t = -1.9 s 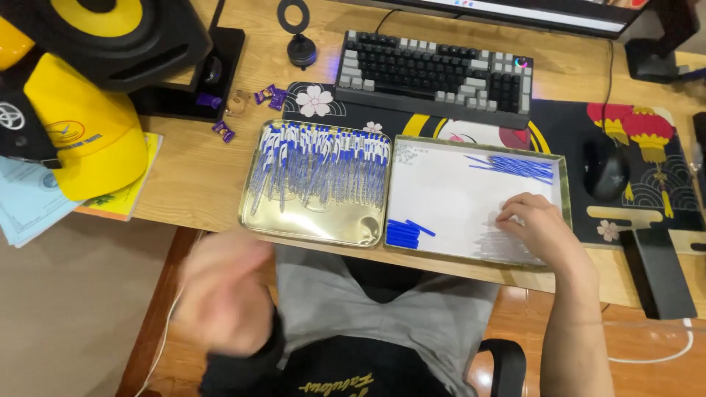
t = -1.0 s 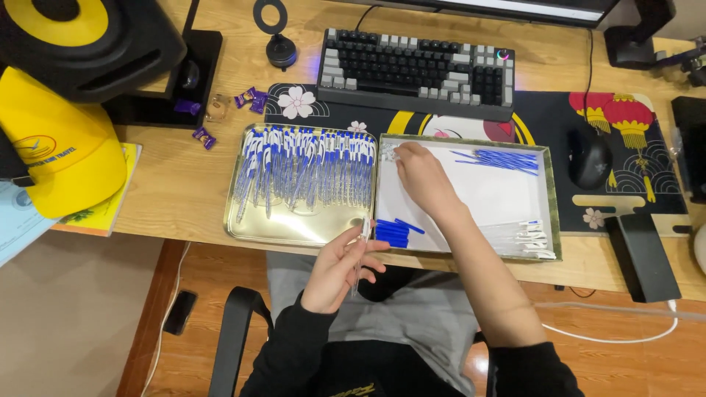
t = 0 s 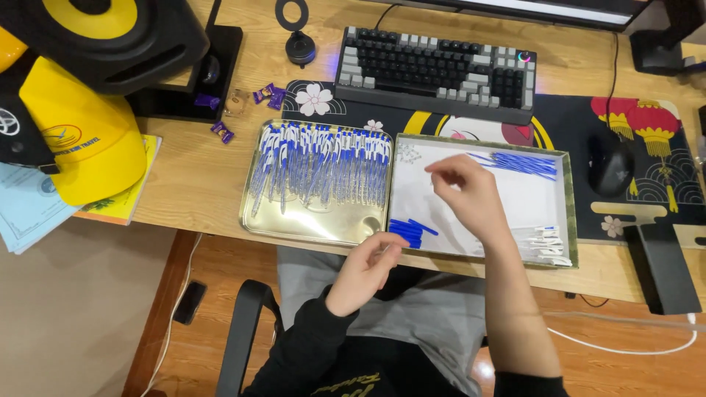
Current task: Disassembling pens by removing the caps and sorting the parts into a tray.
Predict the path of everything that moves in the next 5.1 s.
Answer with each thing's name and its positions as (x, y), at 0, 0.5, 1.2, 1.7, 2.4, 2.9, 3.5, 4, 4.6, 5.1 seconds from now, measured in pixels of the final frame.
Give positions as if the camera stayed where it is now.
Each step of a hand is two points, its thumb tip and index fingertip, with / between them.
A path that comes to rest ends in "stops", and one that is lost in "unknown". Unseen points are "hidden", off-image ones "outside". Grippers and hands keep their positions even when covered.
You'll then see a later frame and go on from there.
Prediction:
clear pen barrel with white clip: (381, 253) (409, 254) (404, 256) (396, 255) (403, 252) (406, 255) (401, 251) hidden hidden hidden
short blue pen plunger: (424, 227) (424, 227) (424, 227) (426, 226) (427, 242) (437, 244) (429, 239) (434, 236) (406, 227) (385, 228)
tiny metal spring: (427, 170) (425, 245) (419, 248) hidden hidden hidden hidden hidden hidden hidden
left hand: (393, 249)/(405, 240) (421, 256)/(425, 249) (415, 256)/(419, 248) (412, 253)/(416, 241) (416, 251)/(420, 243) (418, 252)/(425, 247) (413, 248)/(415, 238) (415, 242)/(416, 223) (408, 240)/(410, 219) (381, 237)/(385, 217)
right hand: (435, 181)/(428, 172) (429, 245)/(427, 242) (419, 254)/(422, 241) (435, 231)/(433, 222) (435, 246)/(432, 239) (431, 247)/(429, 242) (431, 238)/(427, 233) (438, 234)/(431, 228) (446, 230)/(441, 207) (597, 166)/(615, 149)

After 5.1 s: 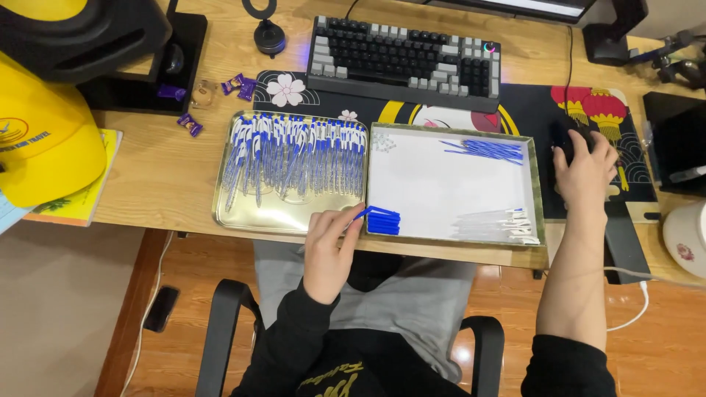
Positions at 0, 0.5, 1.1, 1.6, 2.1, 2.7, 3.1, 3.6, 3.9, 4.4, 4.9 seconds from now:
clear pen barrel with white clip: hidden hidden hidden (386, 246) (390, 255) (390, 252) (394, 246) (408, 235) (412, 220) (406, 194) (401, 199)
short blue pen plunger: (362, 214) (373, 216) (386, 223) (406, 236) (407, 247) (412, 244) (399, 243) (413, 234) (418, 222) (426, 204) (419, 206)
left hand: (358, 224)/(362, 204) (375, 231)/(378, 211) (385, 234)/(391, 217) (399, 245)/(404, 233) (405, 251)/(410, 242) (405, 249)/(411, 238) (400, 247)/(405, 229) (404, 242)/(410, 220) (406, 221)/(422, 202) (413, 215)/(411, 191) (423, 212)/(425, 202)
right hand: (557, 149)/(572, 133) (560, 136)/(581, 120) (555, 147)/(568, 125) (548, 179)/(541, 169) (416, 242)/(414, 242) (427, 236)/(420, 235) (410, 240)/(408, 235) (433, 227)/(428, 225) (425, 223)/(424, 218) (450, 215)/(451, 211) (437, 219)/(436, 208)

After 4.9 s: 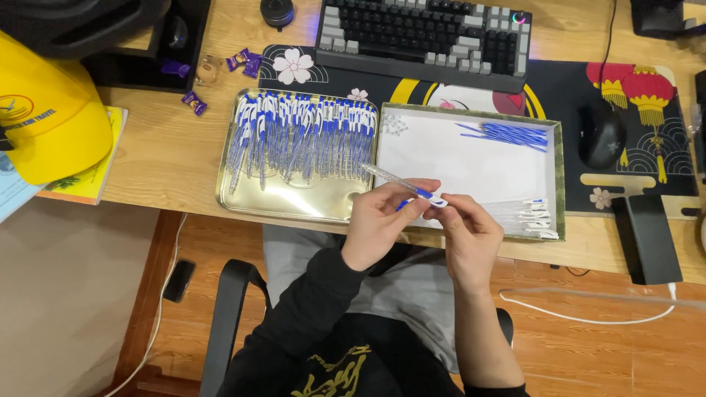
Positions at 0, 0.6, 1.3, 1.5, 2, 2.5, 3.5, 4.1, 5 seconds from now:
clear pen barrel with white clip: (406, 185) (401, 183) (400, 184) (397, 184) (393, 175) (409, 156) (390, 122) (411, 123) (473, 207)
short blue pen plunger: (425, 194) (418, 194) (423, 198) (422, 198) (413, 195) (422, 188) (386, 152) (398, 160) (378, 215)
thin blue ink refill: hidden hidden hidden hidden hidden hidden (467, 137) (409, 162) hidden
left hand: (428, 201)/(431, 190) (425, 201)/(427, 186) (426, 202)/(428, 186) (423, 202)/(423, 183) (417, 198)/(418, 180) (424, 205)/(433, 191) (384, 183)/(374, 164) (394, 187)/(386, 169) (403, 211)/(402, 198)
right hand: (445, 208)/(445, 196) (437, 208)/(436, 204) (439, 214)/(439, 211) (439, 213)/(439, 210) (426, 212)/(416, 215) (429, 207)/(413, 212) (465, 137)/(468, 133) (416, 170)/(401, 158) (420, 212)/(413, 189)

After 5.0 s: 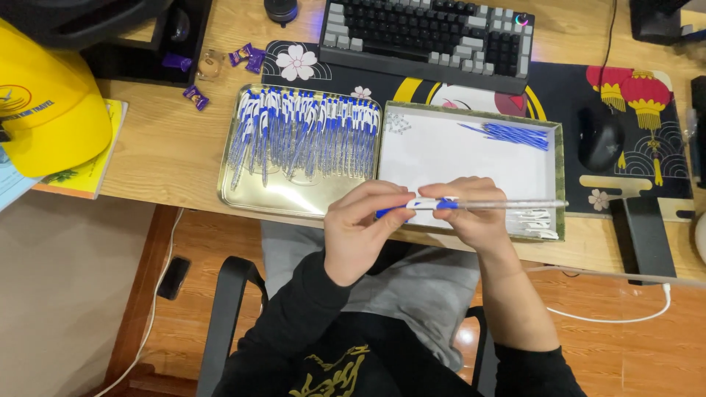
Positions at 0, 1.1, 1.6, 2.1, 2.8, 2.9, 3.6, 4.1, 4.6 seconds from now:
clear pen barrel with white clip: (483, 204) (467, 130) (430, 159) (346, 184) (376, 232) (373, 230) (411, 236) (402, 219) (405, 215)
short blue pen plunger: (388, 212) (422, 178) (414, 172) (405, 167) stops
tiny metal spring: hidden hidden hidden hidden hidden hidden (436, 227) (423, 215) hidden
left hand: (414, 207)/(413, 195) (418, 180)/(422, 175) (434, 166)/(431, 142) (353, 178)/(366, 182) (376, 237)/(396, 218) (375, 232)/(395, 218) (415, 242)/(424, 222) (408, 228)/(414, 210) (407, 222)/(414, 207)
right hand: (428, 209)/(421, 187) (447, 148)/(445, 143) (427, 172)/(427, 157) (405, 253)/(395, 249) (373, 266)/(373, 258) (375, 267)/(375, 262) (432, 226)/(434, 222) (415, 220)/(418, 213) (412, 216)/(418, 203)

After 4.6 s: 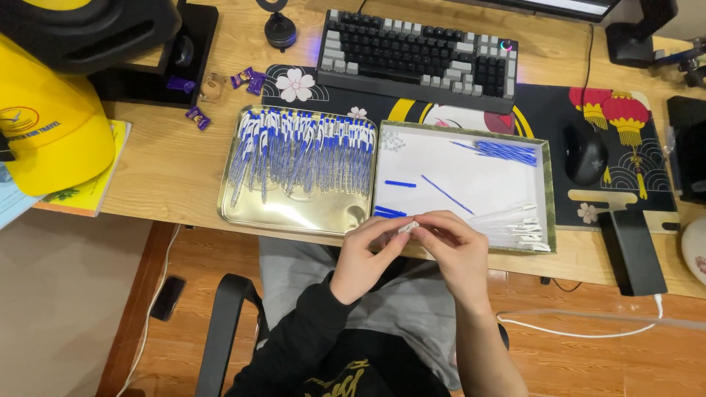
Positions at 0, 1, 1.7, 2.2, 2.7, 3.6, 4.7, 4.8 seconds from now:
clear pen barrel with white clip: (404, 229) (369, 220) (395, 234) (396, 233) (383, 229) (354, 211) (376, 226) (375, 225)
short blue pen plunger: (400, 183) (400, 183) (400, 183) (400, 183) (400, 183) (400, 182) (409, 213) (407, 212)
thin blue ink refill: (447, 194) (426, 211) (414, 227) (460, 205) (439, 204) (352, 213) hidden hidden
left hand: (405, 235)/(412, 221) (380, 216)/(391, 205) (399, 236)/(406, 227) (417, 234)/(421, 224) (403, 225)/(408, 215) (373, 204)/(376, 193) (400, 223)/(400, 213) (399, 222)/(398, 211)
right hand: (410, 230)/(415, 217) (424, 212)/(424, 203) (426, 223)/(411, 227) (466, 207)/(472, 200) (447, 201)/(452, 192) (403, 185)/(402, 180) (411, 216)/(413, 202) (411, 216)/(412, 203)

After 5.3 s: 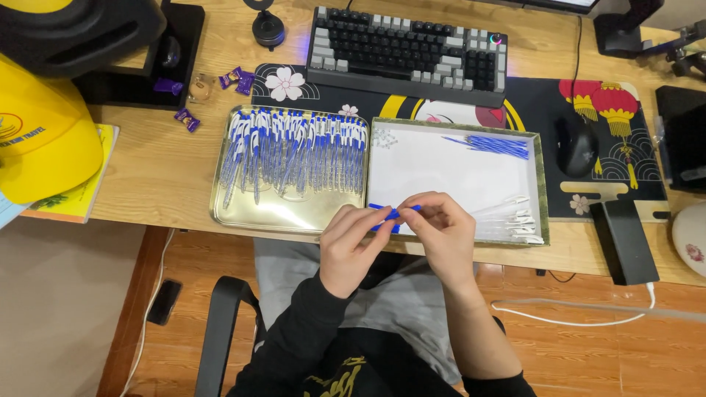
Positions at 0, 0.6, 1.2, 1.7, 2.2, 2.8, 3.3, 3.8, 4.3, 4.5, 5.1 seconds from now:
clear pen barrel with white clip: (373, 228) (367, 228) (361, 227) (383, 220) (395, 229) (378, 224) (401, 230) (276, 154) (253, 151) hidden hidden
short blue pen plunger: (404, 211) (403, 211) (404, 213) (405, 215) (418, 230) (411, 227) hidden hidden hidden hidden hidden
left hand: (391, 221)/(392, 208) (390, 217)/(391, 203) (393, 221)/(394, 203) (397, 221)/(402, 206) (403, 233)/(416, 216) (398, 231)/(401, 217) (402, 227)/(407, 217) (279, 167)/(279, 148) (269, 154)/(261, 143) (275, 154)/(257, 140) (286, 165)/(286, 154)
right hand: (400, 211)/(406, 206) (393, 213)/(399, 206) (396, 214)/(397, 215) (437, 211)/(440, 177) (414, 253)/(442, 166) (445, 250)/(465, 170) (449, 248)/(469, 168) (479, 195)/(510, 154) (465, 184)/(474, 153) (472, 178)/(473, 157) (489, 216)/(484, 209)

